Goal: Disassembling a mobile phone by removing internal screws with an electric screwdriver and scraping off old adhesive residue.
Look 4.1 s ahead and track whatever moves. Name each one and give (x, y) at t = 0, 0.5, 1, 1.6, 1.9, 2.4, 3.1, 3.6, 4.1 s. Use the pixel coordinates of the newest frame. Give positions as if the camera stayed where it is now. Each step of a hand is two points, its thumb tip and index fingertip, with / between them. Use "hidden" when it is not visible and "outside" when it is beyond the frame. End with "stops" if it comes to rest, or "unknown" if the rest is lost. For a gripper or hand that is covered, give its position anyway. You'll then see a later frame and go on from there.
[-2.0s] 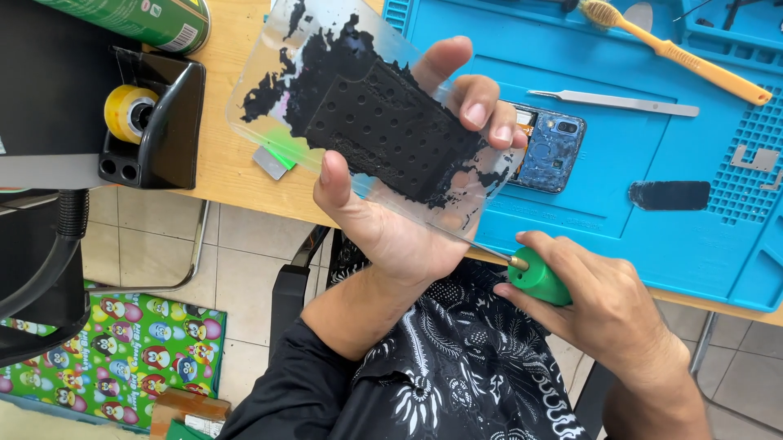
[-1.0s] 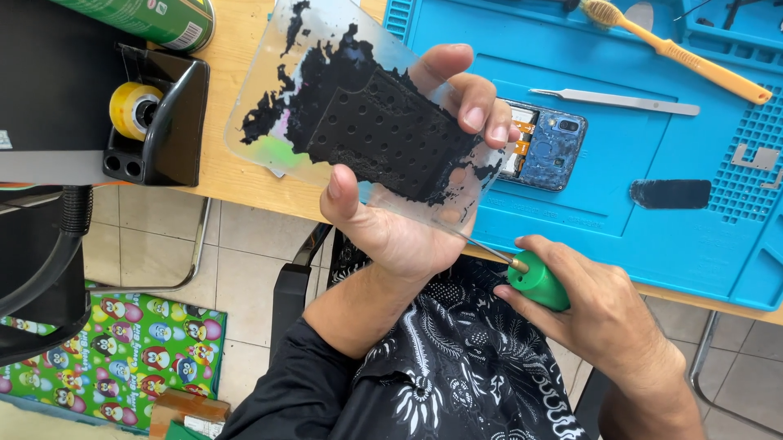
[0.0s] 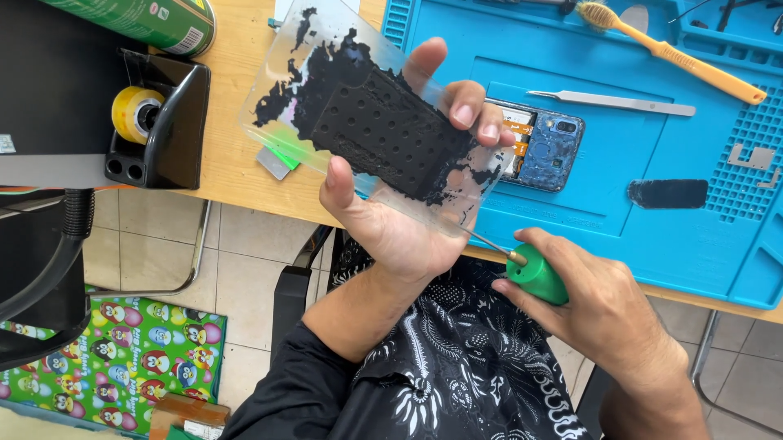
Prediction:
clear phone back cover with black residue: (377, 120) (379, 128) (388, 127) (390, 131) (390, 130) (390, 130) (395, 124) stops
green electric rotary tool: (536, 274) (545, 264) (545, 266) (554, 255) (553, 257) (550, 259) (551, 252) (557, 255) (553, 259)
left hand: (337, 160)/(438, 54) (343, 168)/(451, 74) (356, 160)/(468, 74) (364, 162)/(480, 82) (368, 162)/(480, 84) (367, 159)/(481, 79) (377, 154)/(488, 76) stops
right hand: (499, 291)/(521, 235) (510, 279)/(534, 226) (508, 280)/(529, 226) (517, 264)/(543, 215) (516, 268)/(539, 218) (514, 271)/(537, 222) (513, 267)/(535, 215) (523, 265)/(545, 214) (516, 271)/(538, 221)

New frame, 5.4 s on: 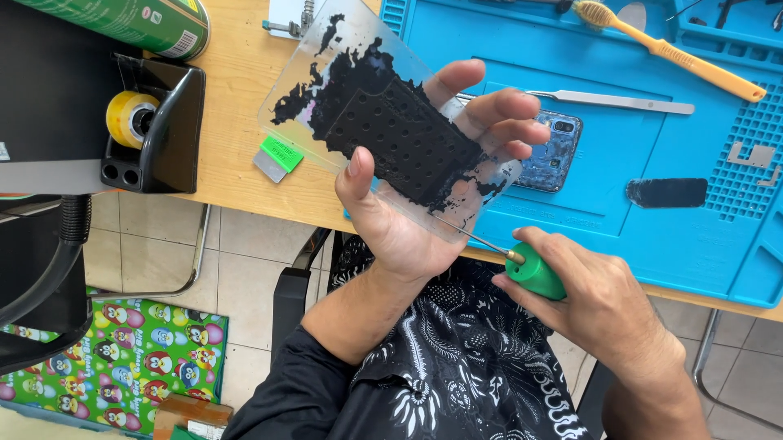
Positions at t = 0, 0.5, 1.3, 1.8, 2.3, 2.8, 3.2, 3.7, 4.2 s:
clear phone back cover with black residue: (388, 125) (386, 126) (387, 132) (385, 131) (390, 132) (385, 131) (377, 133) (371, 132) (387, 126)
green electric rotary tool: (535, 271) (533, 273) (561, 251) (561, 253) (569, 252) (575, 251) (573, 254) (573, 257) (557, 264)
left hand: (364, 152)/(477, 74) (359, 157)/(472, 73) (363, 164)/(481, 86) (361, 162)/(473, 87) (362, 157)/(474, 89) (354, 151)/(457, 79) (342, 151)/(443, 81) (338, 149)/(437, 80) (350, 144)/(455, 71)
right hand: (499, 284)/(521, 234) (498, 291)/(518, 236) (521, 265)/(548, 212) (524, 264)/(551, 216) (531, 260)/(560, 214) (536, 261)/(564, 214) (536, 264)/(562, 218) (534, 267)/(562, 222) (518, 274)/(544, 229)

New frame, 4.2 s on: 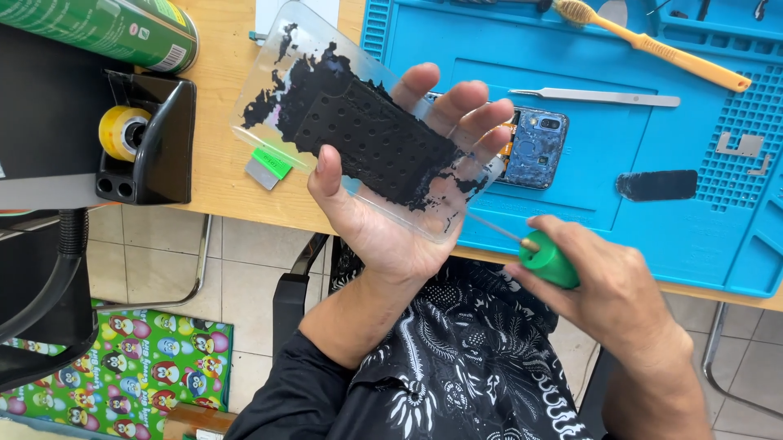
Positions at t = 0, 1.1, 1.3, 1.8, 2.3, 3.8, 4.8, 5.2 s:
clear phone back cover with black residue: (367, 130) (369, 129) (371, 127) (369, 127) (362, 126) (371, 130) (375, 141) (402, 142)
green electric rotary tool: (548, 260) (545, 253) (539, 257) (543, 256) (551, 256) (546, 249) (602, 262) (572, 280)
left hand: (331, 149)/(432, 74) (343, 153)/(440, 75) (348, 152)/(450, 77) (344, 154)/(449, 80) (337, 151)/(434, 73) (355, 152)/(450, 79) (337, 142)/(400, 76) (404, 159)/(480, 125)
right hand: (511, 272)/(534, 226) (506, 268)/(530, 217) (500, 267)/(526, 216) (502, 265)/(529, 219) (512, 267)/(537, 223) (510, 256)/(533, 214) (551, 285)/(578, 230) (543, 309)/(550, 253)

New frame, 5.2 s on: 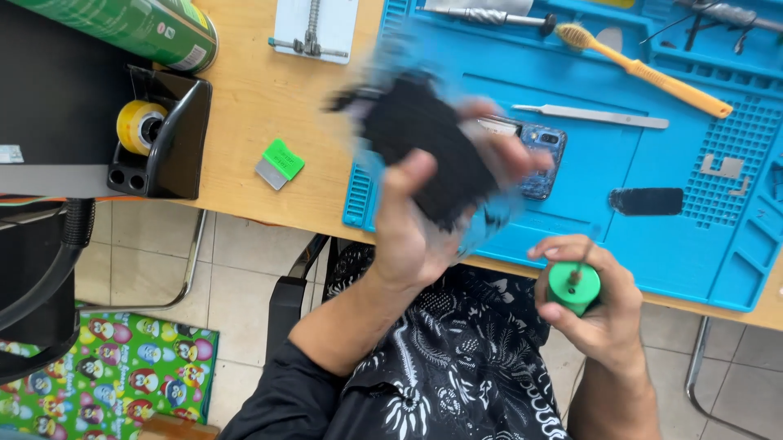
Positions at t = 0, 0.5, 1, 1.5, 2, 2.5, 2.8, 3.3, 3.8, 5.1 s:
clear phone back cover with black residue: (425, 147) (523, 242) (518, 274) (458, 302) (418, 299) (485, 289) (483, 288) (460, 307) (603, 292) (457, 115)
green electric rotary tool: (573, 287) (570, 328) (524, 365) (462, 378) (435, 358) (496, 358) (491, 362) (521, 386) (604, 406) (525, 288)
left hand: (427, 162)/(497, 134) (530, 247)/(544, 213) (554, 393)/(548, 373) (440, 437)/(439, 431) outside (294, 275)/(292, 275) (326, 217)/(331, 208) (383, 283)/(333, 260) (643, 285)/(666, 214) (427, 161)/(537, 76)
right hand: (544, 314)/(551, 261) (563, 345)/(545, 293) (492, 383)/(500, 343) (424, 398)/(443, 338) (406, 366)/(416, 321) (473, 359)/(484, 302) (470, 364)/(475, 307) (546, 419)/(457, 330) outside/(531, 353) (491, 303)/(513, 247)

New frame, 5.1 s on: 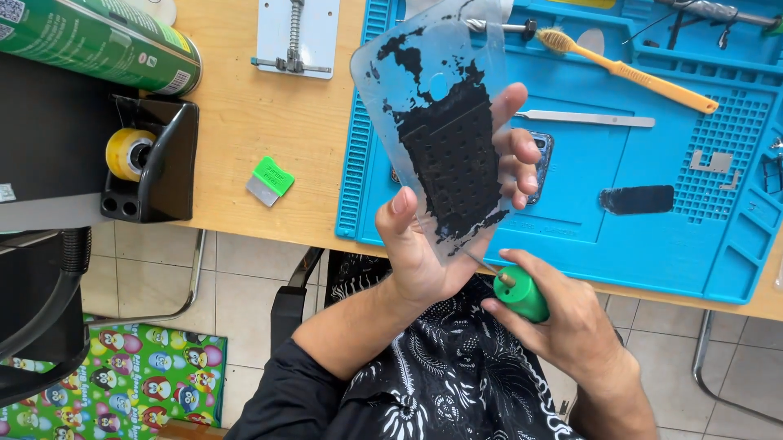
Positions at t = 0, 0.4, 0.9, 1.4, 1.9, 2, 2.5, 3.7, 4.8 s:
clear phone back cover with black residue: (438, 141) (443, 136) (437, 146) (301, 294) (270, 297) (223, 266) (295, 174) (313, 171) (313, 171)
green electric rotary tool: (520, 293) (525, 290) (515, 307) (566, 287) (517, 300) (518, 296) (526, 302) (592, 280) (693, 312)
left hand: (410, 190)/(515, 96) (415, 192)/(521, 97) (384, 193)/(513, 105) (217, 384)/(314, 230) (179, 402)/(273, 237) (166, 359)/(234, 226) (284, 195)/(245, 147) (375, 55)/outside (545, 306)/(563, 241)
right hand: (487, 308)/(507, 253) (491, 304)/(510, 251) (484, 329)/(497, 269) (540, 311)/(543, 253) (488, 317)/(495, 267) (492, 311)/(499, 265) (504, 307)/(503, 264) (646, 257)/(603, 209) (751, 309)/(756, 266)

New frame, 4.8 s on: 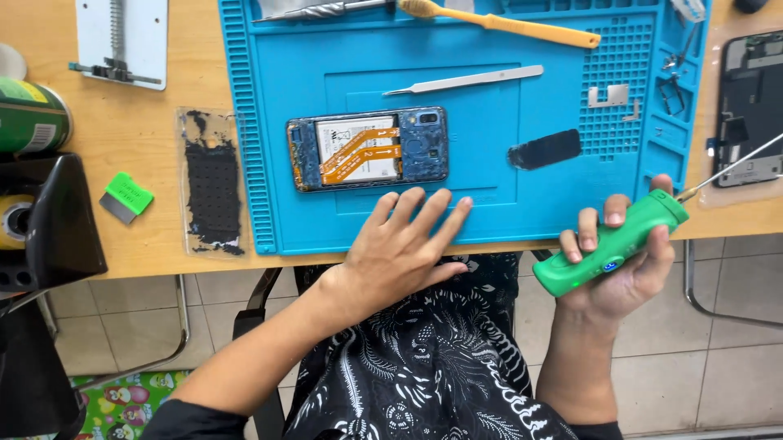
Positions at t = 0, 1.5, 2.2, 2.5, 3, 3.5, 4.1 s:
green electric rotary tool: (612, 244) (476, 233) (434, 203) (430, 175) stops
left hand: (470, 271)/(469, 202) (469, 283)/(439, 179) (448, 261)/(407, 161) (447, 236)/(406, 135) (448, 227)/(403, 127) stops
right hand: (659, 229)/(661, 185) (481, 242)/(511, 138) (419, 240)/(470, 117) (412, 216)/(462, 97) (416, 215)/(461, 93) stops

